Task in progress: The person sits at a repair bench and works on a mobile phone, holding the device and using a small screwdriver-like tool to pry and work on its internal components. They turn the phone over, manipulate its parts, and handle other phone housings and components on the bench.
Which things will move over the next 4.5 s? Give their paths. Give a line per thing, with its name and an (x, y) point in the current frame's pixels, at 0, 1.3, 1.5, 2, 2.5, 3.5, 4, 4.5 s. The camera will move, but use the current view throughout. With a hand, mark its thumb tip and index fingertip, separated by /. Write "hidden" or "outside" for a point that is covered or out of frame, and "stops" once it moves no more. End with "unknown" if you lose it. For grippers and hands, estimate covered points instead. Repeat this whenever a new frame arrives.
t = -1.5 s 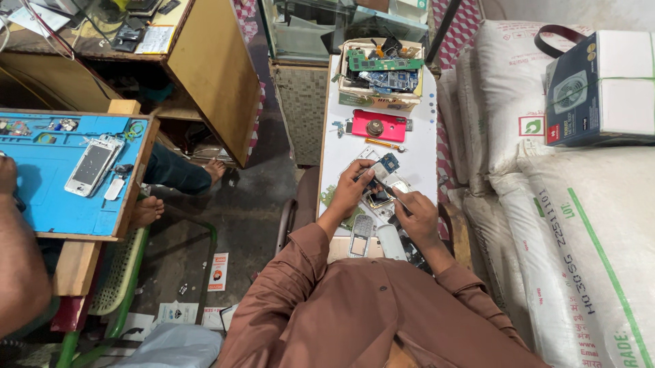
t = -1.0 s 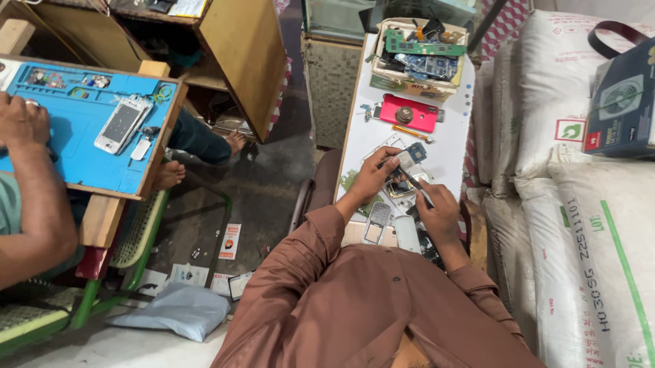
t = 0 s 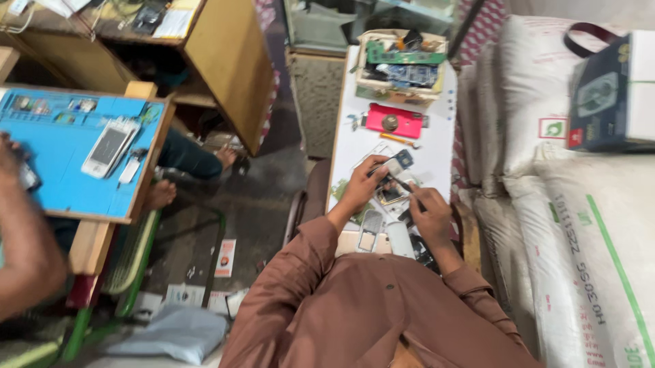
blue phone circuit board: (394, 166) (390, 168) (376, 153) (355, 152) (361, 159) (387, 162) (365, 157) (361, 155)
black cleaning toothbrush: (406, 187) (407, 192) (387, 175) (376, 164) (375, 172) (403, 177) (384, 170) (372, 172)
left hand: (391, 163)/(395, 158) (389, 164)/(394, 156) (376, 150)/(380, 141) (350, 144)/(361, 140) (353, 150)/(365, 147) (381, 154)/(390, 153) (359, 151)/(368, 147) (354, 146)/(364, 143)
right hand: (408, 191)/(407, 175) (407, 192)/(408, 177) (392, 178)/(387, 167) (381, 177)/(378, 163) (381, 184)/(380, 171) (404, 180)/(403, 164) (385, 180)/(385, 169) (377, 176)/(376, 163)

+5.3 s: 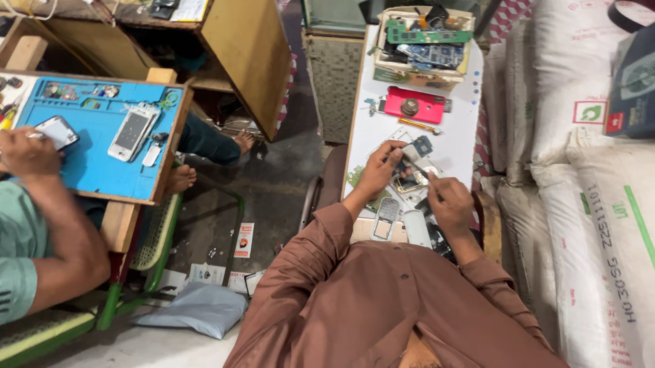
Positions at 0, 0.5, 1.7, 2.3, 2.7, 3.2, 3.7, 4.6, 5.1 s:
blue phone circuit board: (411, 151) (414, 156) (416, 166) (419, 163) (416, 164) (412, 161) (411, 160) (415, 164) (416, 168)
black cleaning toothbrush: (427, 176) (439, 174) (441, 182) (444, 182) (446, 181) (443, 179) (437, 182) (445, 182) (446, 188)
left hand: (404, 144)/(413, 142) (411, 150)/(418, 145) (416, 158)/(421, 153) (420, 158)/(425, 150) (415, 158)/(421, 153) (411, 160)/(416, 148) (410, 162)/(417, 148) (414, 163)/(420, 152) (414, 170)/(420, 157)
right hand: (428, 173)/(427, 164) (438, 177)/(441, 162) (438, 179)/(440, 165) (444, 181)/(448, 167) (443, 184)/(449, 167) (440, 182)/(444, 166) (437, 184)/(441, 167) (442, 184)/(447, 168) (441, 189)/(446, 174)

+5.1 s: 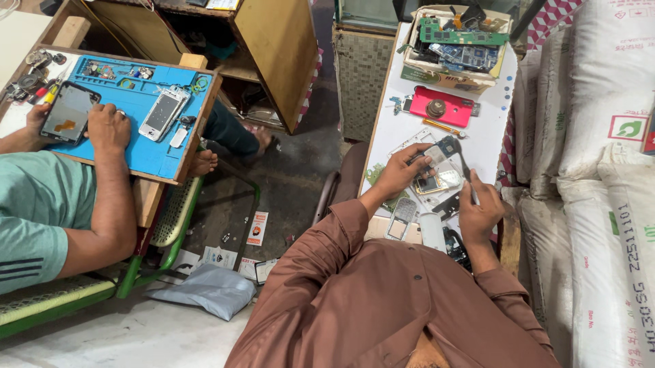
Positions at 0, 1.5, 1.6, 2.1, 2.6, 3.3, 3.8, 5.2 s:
blue phone circuit board: (437, 152) (432, 157) (431, 157) (432, 155) (426, 144) (395, 126) (411, 134) (421, 133)
black cleaning toothbrush: (467, 172) (462, 175) (455, 181) (460, 175) (453, 160) (416, 142) (437, 145) (435, 151)
left hand: (435, 153)/(442, 141) (431, 157)/(439, 147) (431, 156)/(438, 147) (431, 156)/(438, 146) (424, 143)/(432, 134) (394, 126)/(401, 113) (410, 131)/(417, 121) (421, 133)/(428, 123)
right hand: (461, 173)/(468, 157) (458, 178)/(465, 161) (452, 179)/(458, 162) (456, 174)/(464, 159) (449, 166)/(456, 151) (417, 150)/(419, 137) (439, 162)/(441, 149) (435, 156)/(438, 141)

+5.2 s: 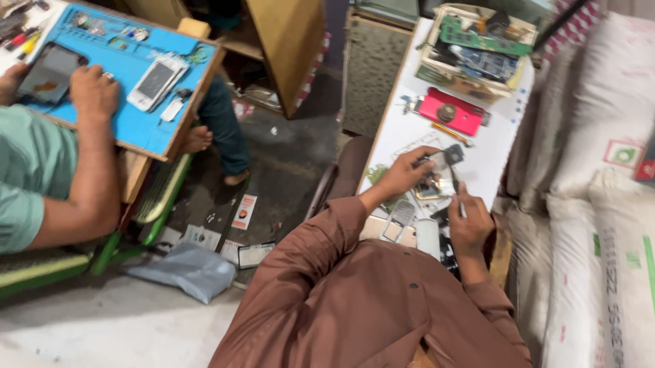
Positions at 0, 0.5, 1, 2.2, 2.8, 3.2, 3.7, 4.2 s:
blue phone circuit board: (440, 159) (461, 169) (530, 196) (483, 190) (479, 196) (484, 197) (483, 199) (486, 213)
black cleaning toothbrush: (455, 184) (472, 196) (574, 221) (507, 222) (510, 227) (509, 230) (530, 232) (503, 250)
left hand: (441, 160)/(449, 149) (461, 171)/(468, 161) (537, 189)/(542, 178) (476, 186)/(490, 176) (483, 205)/(496, 182) (488, 214)/(496, 183) (491, 224)/(490, 178) (489, 237)/(493, 191)
right hand: (454, 189)/(462, 175) (471, 200)/(478, 186) (565, 218)/(585, 203) (505, 225)/(516, 210) (507, 233)/(518, 218) (507, 239)/(516, 223) (522, 238)/(539, 223) (501, 253)/(508, 241)

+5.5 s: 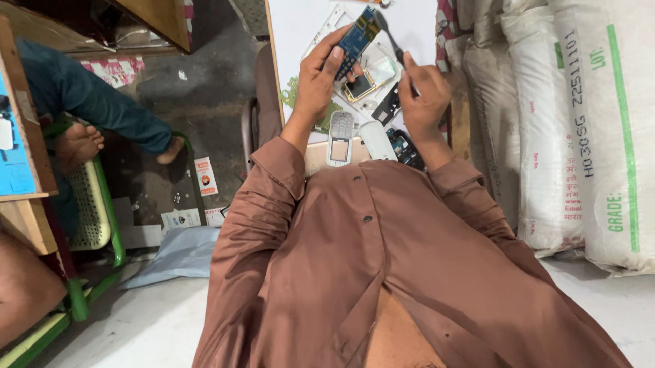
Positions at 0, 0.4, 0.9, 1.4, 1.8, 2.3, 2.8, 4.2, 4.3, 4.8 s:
blue phone circuit board: (354, 43) (360, 53) (358, 106) (338, 129) (337, 115) (339, 100) (343, 107) (338, 98) stops
black cleaning toothbrush: (397, 49) (388, 79) (397, 133) (364, 158) (363, 144) (380, 124) (366, 139) (372, 120) (370, 121) (379, 119)
left hand: (339, 49)/(352, 28) (343, 45)/(362, 26) (339, 104)/(360, 73) (328, 135)/(338, 99) (326, 112)/(339, 86) (330, 96)/(342, 71) (330, 102)/(344, 80) (329, 96)/(340, 72) (331, 95)/(342, 71) (334, 94)/(343, 69)
right hand: (401, 70)/(404, 49) (388, 77)/(391, 71) (395, 130)/(395, 115) (365, 162)/(361, 146) (364, 148)/(360, 131) (379, 123)/(377, 106) (365, 139)/(359, 125) (372, 123)/(370, 104) (371, 126)/(370, 109) (380, 121)/(380, 102)

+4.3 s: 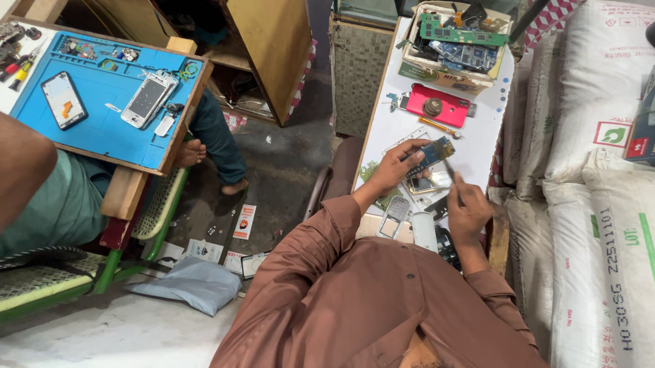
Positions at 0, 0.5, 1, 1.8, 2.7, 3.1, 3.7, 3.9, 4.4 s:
black cleaning toothbrush: (451, 172) (459, 172) (446, 172) (447, 167) (464, 172) (455, 173) (460, 172) (473, 172) (454, 163)
left hand: (427, 150)/(437, 140) (430, 149)/(439, 139) (431, 143)/(439, 129) (419, 144)/(428, 130) (434, 148)/(443, 138) (433, 146)/(441, 136) (439, 145)/(448, 133) (440, 156)/(445, 142) (442, 143)/(446, 130)
right hand: (450, 177)/(455, 162) (458, 175)/(464, 159) (446, 176)/(447, 161) (446, 169)/(447, 161) (462, 174)/(468, 160) (452, 175)/(455, 160) (459, 172)/(461, 158) (470, 176)/(477, 161) (458, 168)/(460, 155)

